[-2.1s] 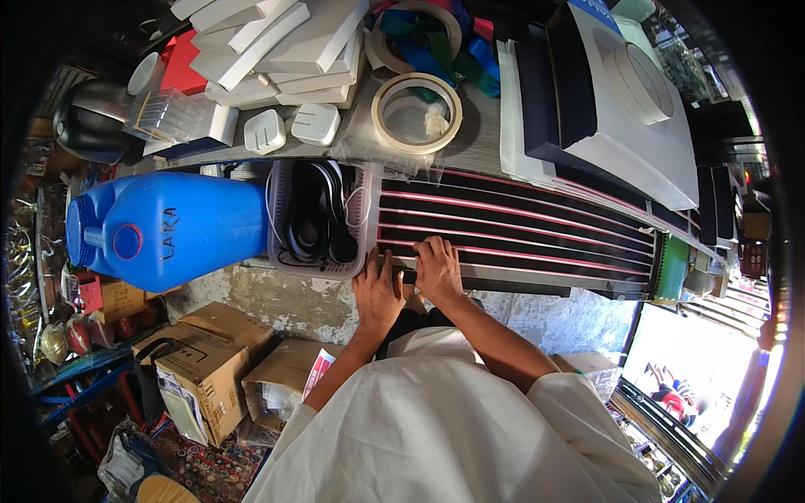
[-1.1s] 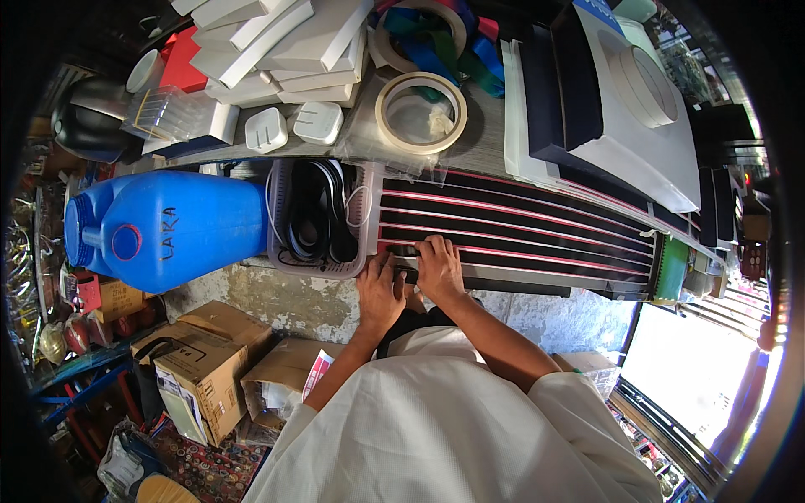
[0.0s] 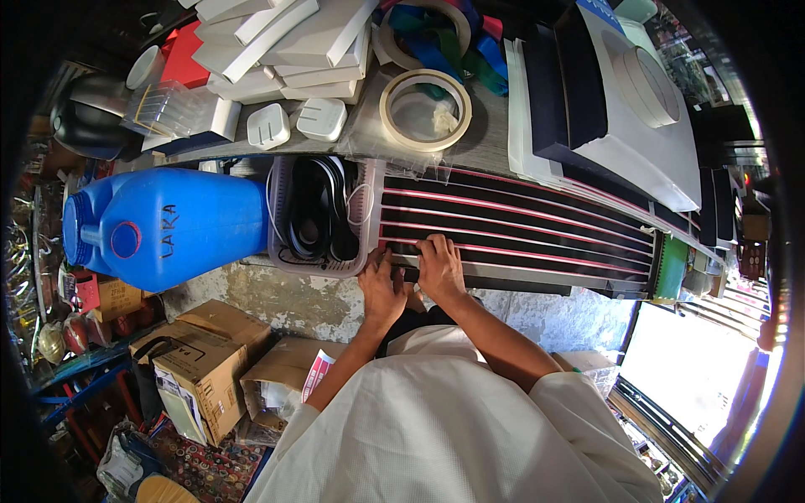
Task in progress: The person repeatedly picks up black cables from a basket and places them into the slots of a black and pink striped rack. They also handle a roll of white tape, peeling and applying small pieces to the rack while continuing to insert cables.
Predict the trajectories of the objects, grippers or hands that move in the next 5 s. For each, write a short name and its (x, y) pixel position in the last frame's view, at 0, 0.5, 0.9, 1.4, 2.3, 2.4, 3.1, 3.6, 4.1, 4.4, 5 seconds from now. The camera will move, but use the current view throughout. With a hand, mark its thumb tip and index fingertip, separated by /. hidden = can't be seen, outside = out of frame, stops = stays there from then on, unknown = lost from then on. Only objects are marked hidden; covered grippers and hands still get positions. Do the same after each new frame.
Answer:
left hand: (402, 272)/(388, 250) (402, 265)/(384, 250) (400, 265)/(382, 249) (396, 275)/(377, 252) (388, 276)/(378, 250) (387, 277)/(377, 251) (386, 276)/(375, 253) (392, 275)/(377, 253) stops
right hand: (421, 262)/(419, 245) (419, 270)/(413, 246) (420, 267)/(412, 246) (420, 268)/(412, 245) (405, 234)/(389, 221) (406, 232)/(388, 219) (425, 223)/(411, 221) (402, 223)/(382, 222) (394, 224)/(387, 223) (390, 223)/(385, 222) (397, 206)/(388, 203)

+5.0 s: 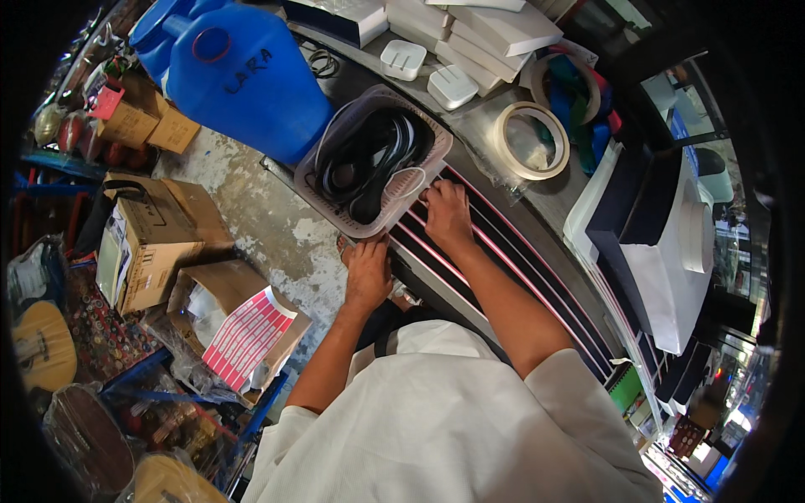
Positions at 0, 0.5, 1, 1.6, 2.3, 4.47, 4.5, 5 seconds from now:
right hand: (428, 207)/(423, 200) (427, 210)/(418, 201) (425, 207)/(419, 201) (429, 204)/(427, 195) (440, 210)/(430, 193) (460, 215)/(466, 203) stops

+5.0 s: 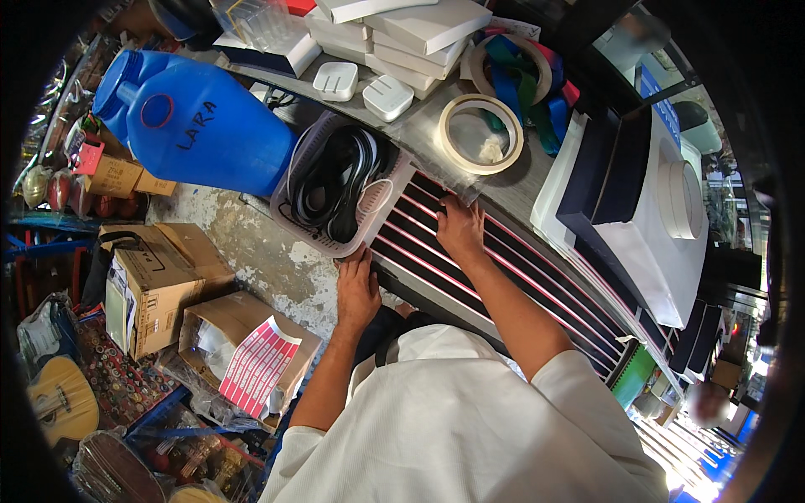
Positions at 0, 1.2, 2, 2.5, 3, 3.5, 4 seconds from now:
right hand: (440, 214)/(442, 200) (427, 200)/(423, 183) (433, 200)/(433, 181) (432, 199)/(430, 181) (433, 196)/(429, 180) (447, 242)/(446, 228) (484, 333)/(485, 306)

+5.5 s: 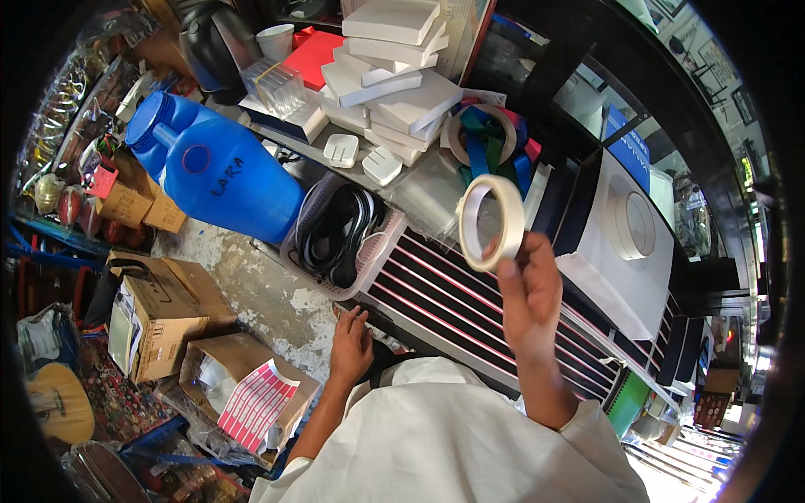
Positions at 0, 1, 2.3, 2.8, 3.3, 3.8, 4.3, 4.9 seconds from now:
roll of white masking tape: (491, 223) (419, 338) (427, 333) (423, 333) (419, 328) (410, 327) (406, 304) (380, 295)
strip of white masking tape: hidden hidden hidden hidden hidden hidden (420, 289) (407, 252)
left hand: (370, 333)/(367, 313) (437, 367)/(411, 310) (416, 347)/(414, 334) (411, 348)/(412, 332) (419, 342)/(415, 328) (413, 338)/(407, 326) (414, 310)/(404, 300) (387, 307)/(376, 294)
right hand: (501, 264)/(499, 246) (438, 357)/(435, 342) (443, 332)/(441, 314) (440, 330)/(440, 324) (438, 324)/(440, 315) (428, 318)/(427, 311) (428, 285)/(432, 284) (429, 220)/(432, 217)

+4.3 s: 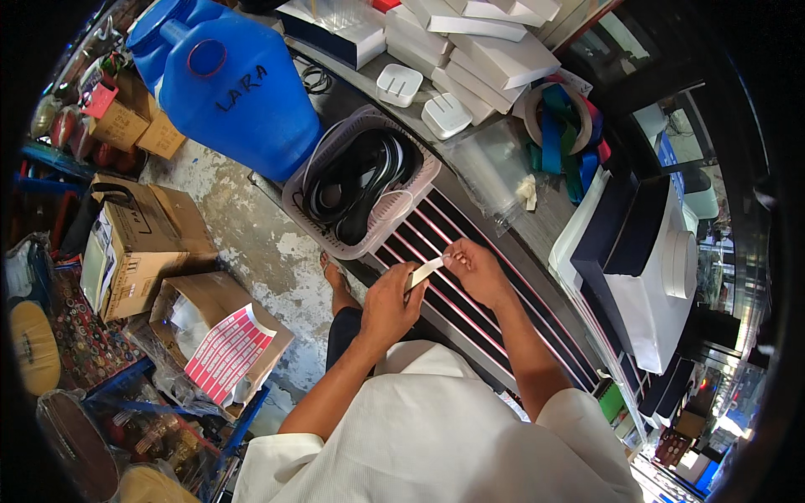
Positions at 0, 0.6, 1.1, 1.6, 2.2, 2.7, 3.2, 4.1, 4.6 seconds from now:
roll of white masking tape: (418, 277) (390, 261) (390, 258) (390, 257) (386, 258) (359, 283) stops
strip of white masking tape: (435, 263) (421, 217) (418, 217) (417, 218) (415, 219) (405, 229) stops
left hand: (426, 285)/(417, 271) (397, 276)/(387, 260) (397, 275)/(388, 256) (397, 273)/(387, 255) (395, 273)/(385, 257) (371, 272)/(354, 288) (365, 274)/(348, 271) stops
right hand: (443, 259)/(446, 258) (449, 188)/(453, 185) (442, 185)/(447, 184) (440, 184)/(444, 183) (439, 183)/(456, 178) (437, 183)/(456, 177) (436, 183)/(455, 178) (425, 230)/(430, 226) (380, 261)/(389, 256)

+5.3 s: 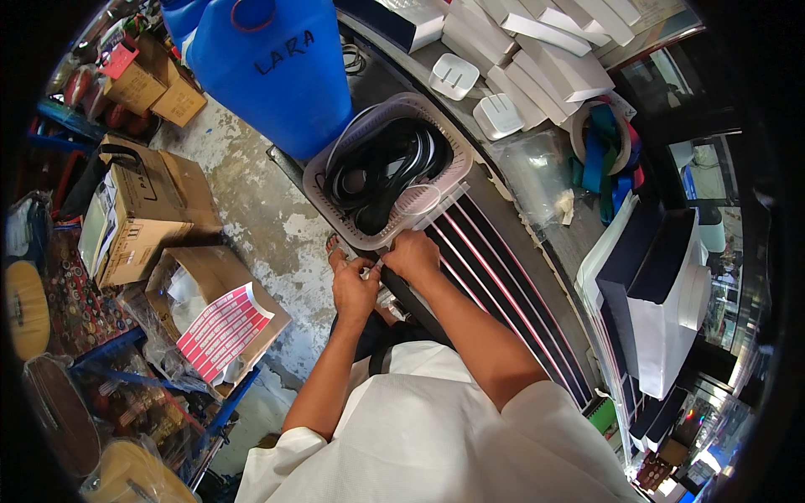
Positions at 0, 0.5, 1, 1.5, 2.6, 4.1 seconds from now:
roll of white masking tape: (367, 272) (384, 280) (317, 317) (433, 303) (643, 352) (673, 347)
left hand: (376, 268)/(369, 264) (399, 286)/(396, 279) (341, 315)/(333, 288) (425, 327)/(428, 322) (653, 392)/(669, 385) (383, 256)/(383, 243)
right hand: (388, 257)/(398, 247) (387, 252)/(396, 241) (399, 328)/(402, 292) (440, 329)/(461, 261) (481, 388)/(497, 347) (404, 259)/(409, 253)

